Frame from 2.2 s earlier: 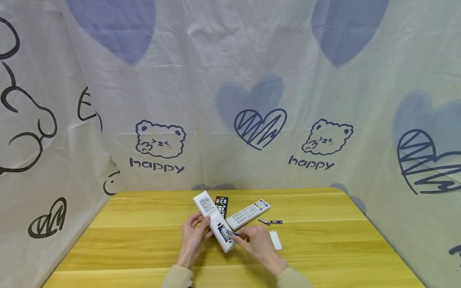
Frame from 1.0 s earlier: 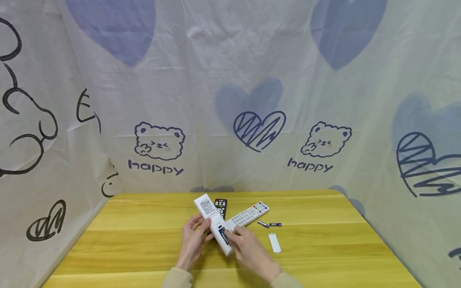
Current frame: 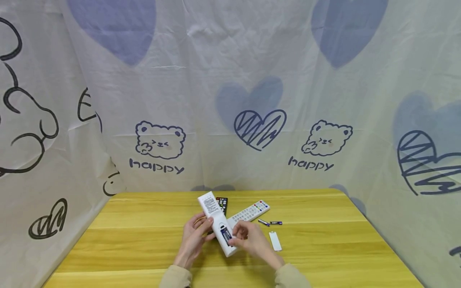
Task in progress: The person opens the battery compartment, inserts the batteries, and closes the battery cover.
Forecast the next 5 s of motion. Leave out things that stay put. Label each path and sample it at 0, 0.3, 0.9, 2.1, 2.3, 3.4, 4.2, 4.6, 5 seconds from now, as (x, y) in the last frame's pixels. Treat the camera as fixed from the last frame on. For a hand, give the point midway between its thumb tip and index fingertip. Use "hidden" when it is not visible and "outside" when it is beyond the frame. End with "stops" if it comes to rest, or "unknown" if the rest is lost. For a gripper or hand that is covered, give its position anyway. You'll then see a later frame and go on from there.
right hand: (230, 235) (231, 234) (231, 235) (247, 229) (259, 226) (268, 230) (268, 233) (269, 234) (267, 229)

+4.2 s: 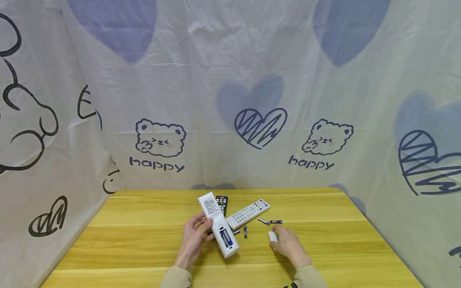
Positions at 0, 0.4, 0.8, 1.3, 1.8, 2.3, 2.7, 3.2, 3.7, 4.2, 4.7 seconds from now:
white battery cover: (274, 238) (274, 237) (272, 234) (263, 230) (252, 227) (242, 229) (236, 231) (234, 233) (231, 236) (229, 238) (230, 240)
right hand: (268, 232) (268, 233) (267, 228) (259, 223) (248, 220) (238, 223) (233, 226) (229, 228) stops

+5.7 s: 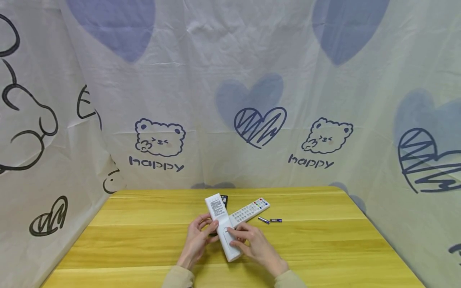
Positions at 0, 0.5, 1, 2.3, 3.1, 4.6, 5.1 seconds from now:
long white remote control: (223, 226) (223, 227) (223, 227) (221, 229) (207, 227) (182, 214) (182, 216)
white battery cover: (230, 241) (230, 241) (230, 242) (227, 244) (211, 242) hidden hidden
left hand: (216, 214) (216, 215) (216, 215) (214, 216) (203, 212) (186, 203) (186, 206)
right hand: (228, 232) (226, 232) (226, 231) (241, 228) (245, 229) (252, 227) (254, 229)

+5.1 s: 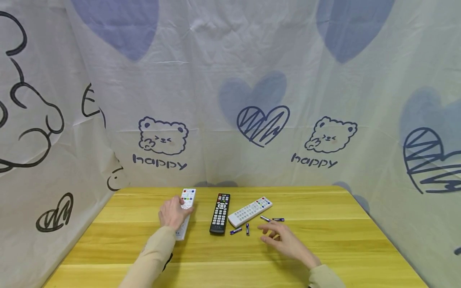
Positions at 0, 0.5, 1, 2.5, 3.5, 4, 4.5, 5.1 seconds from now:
left hand: (188, 204) (188, 208) (189, 210) (218, 202) (221, 208) (217, 213) (214, 217) (213, 214)

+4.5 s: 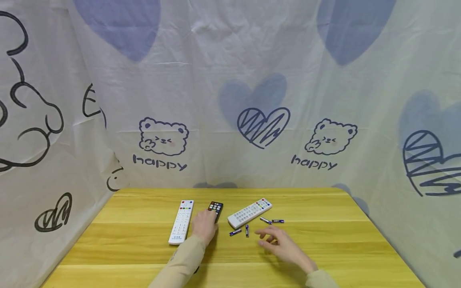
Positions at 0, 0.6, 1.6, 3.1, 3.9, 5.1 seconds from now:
black remote control: (214, 213) (215, 214) (205, 218) (206, 218) (209, 216) (217, 221)
black battery cover: hidden hidden hidden (213, 233) (220, 229) (225, 235)
left hand: (214, 218) (213, 215) (207, 205) (201, 207) (203, 206) (212, 209)
right hand: (254, 232) (252, 233) (252, 234) (251, 234) (249, 233) (221, 224)

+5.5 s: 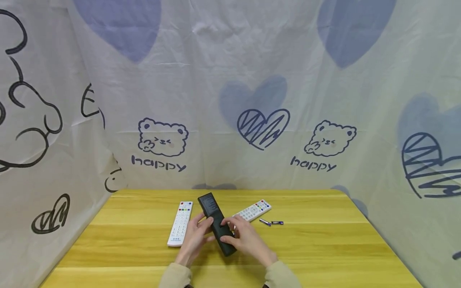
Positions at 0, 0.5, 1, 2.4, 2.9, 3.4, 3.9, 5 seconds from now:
black battery cover: (225, 237) (226, 234) (227, 234) (227, 235) (228, 235) (237, 232) (253, 233) (276, 234)
right hand: (221, 226) (220, 226) (220, 228) (222, 228) (224, 228) (234, 228) (249, 228) (271, 229)

